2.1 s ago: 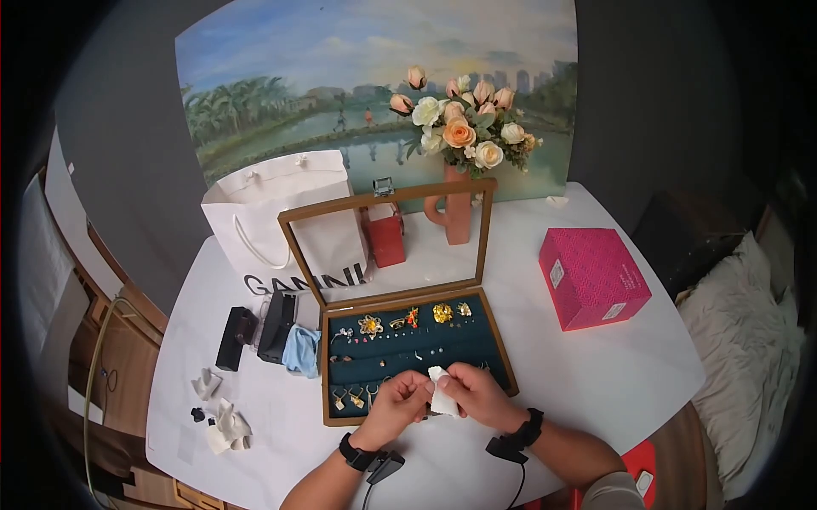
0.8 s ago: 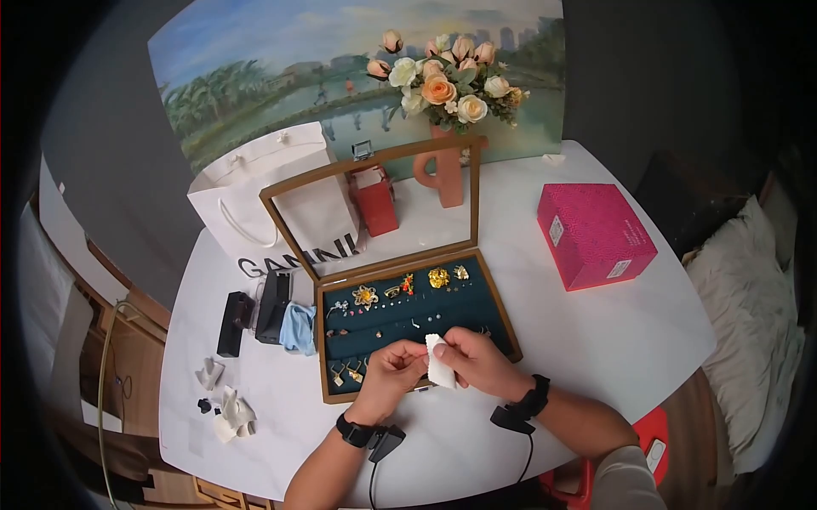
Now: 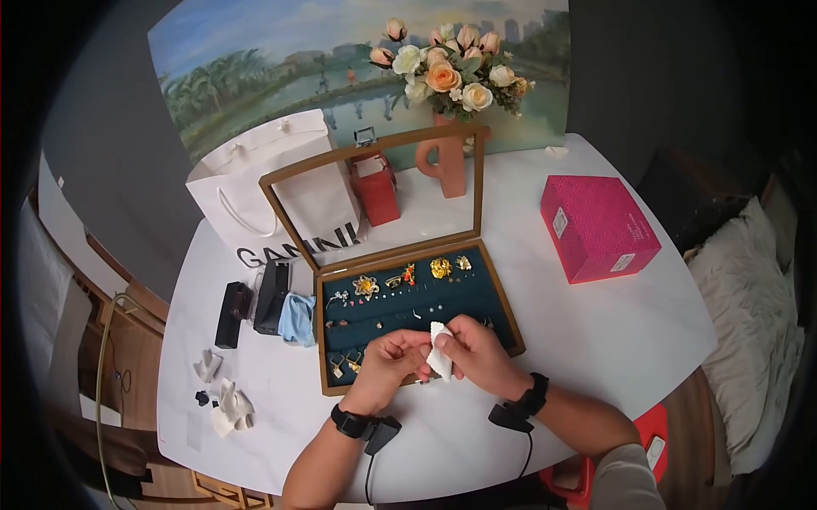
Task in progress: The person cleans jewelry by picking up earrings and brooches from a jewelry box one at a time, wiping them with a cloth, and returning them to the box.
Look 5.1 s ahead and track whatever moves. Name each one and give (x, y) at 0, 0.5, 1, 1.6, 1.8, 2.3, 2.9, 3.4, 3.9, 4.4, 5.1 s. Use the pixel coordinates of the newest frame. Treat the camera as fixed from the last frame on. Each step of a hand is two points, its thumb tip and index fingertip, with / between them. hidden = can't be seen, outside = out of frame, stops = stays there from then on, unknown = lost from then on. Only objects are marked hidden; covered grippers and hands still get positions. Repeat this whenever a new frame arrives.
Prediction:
white polishing cloth: (439, 352) (435, 354) (443, 411) (449, 430) (450, 430) (448, 432) (460, 437) (463, 434) (461, 416) (439, 349) (441, 352)
gold crescent earring: hidden hidden (426, 341) hidden hidden hidden hidden hidden (450, 339) hidden hidden
gold crescent earring: hidden hidden (459, 337) (459, 337) (459, 337) (459, 337) (459, 337) (446, 324) (430, 310) (431, 338) (431, 343)
left hand: (427, 347)/(432, 343) (425, 348)/(431, 337) (420, 341)/(417, 335) (448, 332)/(447, 327) (451, 329)/(450, 324) (450, 348)/(458, 340) (467, 351)/(472, 334) (466, 338)/(469, 332) (424, 310)/(426, 312) (429, 347)/(429, 347) (429, 353)/(430, 353)
right hand: (440, 338)/(442, 341) (439, 343)/(444, 348) (438, 399)/(448, 395) (440, 416)/(449, 409) (441, 414)/(449, 408) (439, 414)/(447, 410) (447, 426)/(453, 421) (453, 426)/(460, 423) (449, 407)/(457, 410) (438, 336)/(440, 347) (442, 337)/(448, 347)

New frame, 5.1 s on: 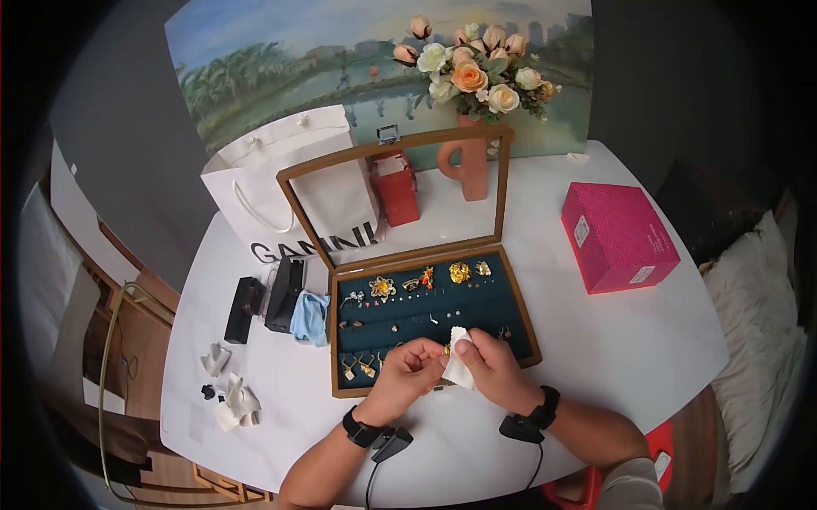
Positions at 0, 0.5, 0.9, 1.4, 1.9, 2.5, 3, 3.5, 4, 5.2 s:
right hand: (459, 344)/(464, 354) (464, 342)/(462, 357) (462, 346)/(469, 360) (464, 344)/(466, 350) (460, 345)/(458, 354) (461, 348)/(453, 339) (457, 343)/(454, 342) (462, 342)/(456, 363) (459, 340)/(450, 365) (450, 356)/(454, 358)

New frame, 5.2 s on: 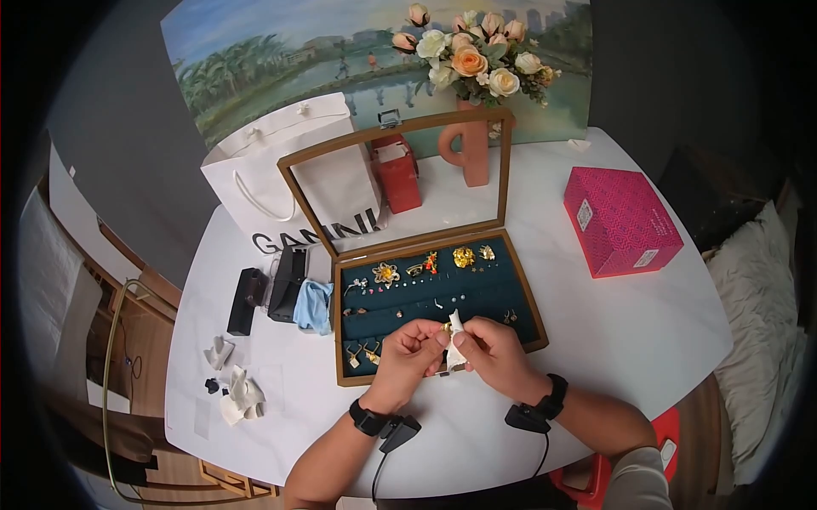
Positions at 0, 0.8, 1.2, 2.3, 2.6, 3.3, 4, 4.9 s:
left hand: (444, 334)/(447, 333) (448, 334)/(451, 345) (443, 333)/(449, 353) (445, 331)/(454, 342) (445, 332)/(454, 338) (439, 331)/(446, 343) (442, 331)/(447, 343) (450, 346)/(449, 323)

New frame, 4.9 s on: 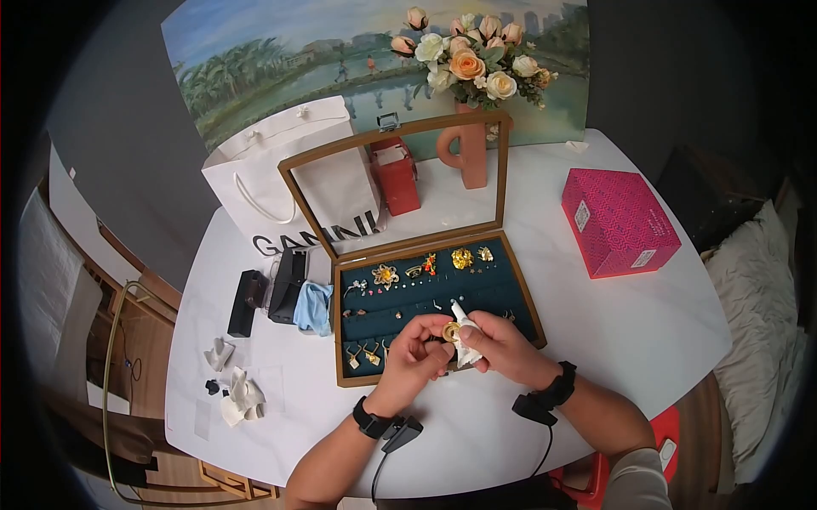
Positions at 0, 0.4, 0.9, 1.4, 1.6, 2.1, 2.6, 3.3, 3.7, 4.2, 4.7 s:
white polishing cloth: (466, 339) (466, 339) (467, 340) (466, 341) (468, 342) (466, 343) (462, 345) (465, 344) (463, 345) (467, 342) (450, 393)
gold crescent earring: (451, 331) (452, 336) (450, 335) (450, 336) (451, 333) (452, 333) (451, 340) (452, 336) (452, 342) (453, 342) (426, 323)
left hand: (449, 346)/(448, 324) (457, 348)/(449, 329) (455, 346)/(450, 329) (455, 346)/(449, 332) (454, 345)/(453, 328) (446, 340)/(453, 324) (444, 336)/(452, 331) (449, 345)/(453, 330) (444, 342)/(454, 330) (451, 351)/(458, 331) (431, 331)/(435, 317)
right hand: (463, 330)/(461, 342) (465, 328)/(463, 343) (465, 329)/(464, 343) (463, 332)/(461, 343) (465, 331)/(463, 344) (463, 328)/(462, 343) (459, 333)/(458, 346) (460, 334)/(459, 343) (458, 335)/(460, 345) (460, 331)/(462, 344) (450, 399)/(461, 393)

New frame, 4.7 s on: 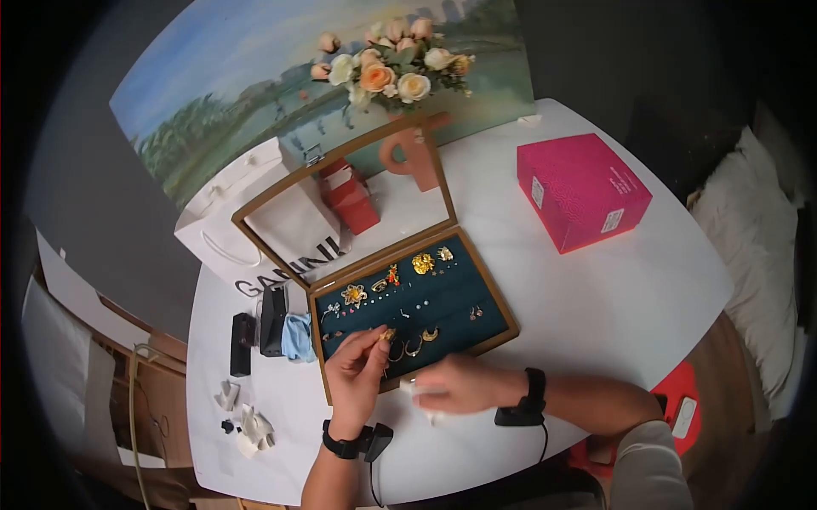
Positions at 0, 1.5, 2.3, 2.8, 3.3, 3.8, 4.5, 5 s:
white polishing cloth: (421, 398) (459, 440) (445, 431) stops
gold crescent earring: (388, 335) (450, 326) stops
left hand: (389, 343)/(391, 328) (404, 340)/(406, 333) (351, 371)/(349, 357) (394, 366)/(388, 355) (381, 363)/(375, 346) (393, 302)/(387, 287) (372, 282)/(365, 279) (376, 289)/(365, 278)
right hand: (420, 404)/(433, 396) (455, 435)/(470, 427) (434, 429)/(457, 426) (436, 429)/(461, 424) (442, 428)/(462, 424) (444, 429)/(462, 426) (440, 428)/(463, 423) (441, 429)/(457, 427)

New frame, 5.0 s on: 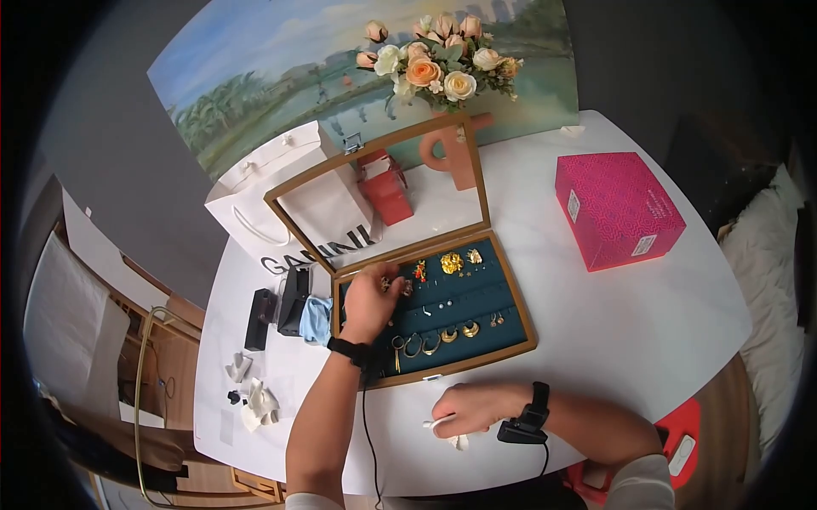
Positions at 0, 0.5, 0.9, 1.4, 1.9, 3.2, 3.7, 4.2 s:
white polishing cloth: (452, 436) (451, 435) (451, 434) (432, 365) (436, 349) (435, 348) (431, 349) (441, 341)
gold openwork flower brooch: (387, 283) (382, 284) (366, 280) (388, 346) (408, 356) (421, 350) stops
small oblong gold and dark brooch: (406, 288) (426, 296) stops
left hand: (401, 283)/(392, 271) (386, 291)/(379, 276) (373, 279)/(368, 277) (398, 351)/(395, 347) (406, 367)/(413, 367) (415, 353)/(418, 351) (405, 340)/(417, 348) (408, 353)/(418, 349)
right hand: (444, 431)/(460, 431) (445, 431)/(461, 431) (444, 429)/(461, 431) (434, 353)/(437, 373) (438, 336)/(440, 353) (434, 342)/(443, 353) (430, 346)/(448, 354) (440, 340)/(448, 345)

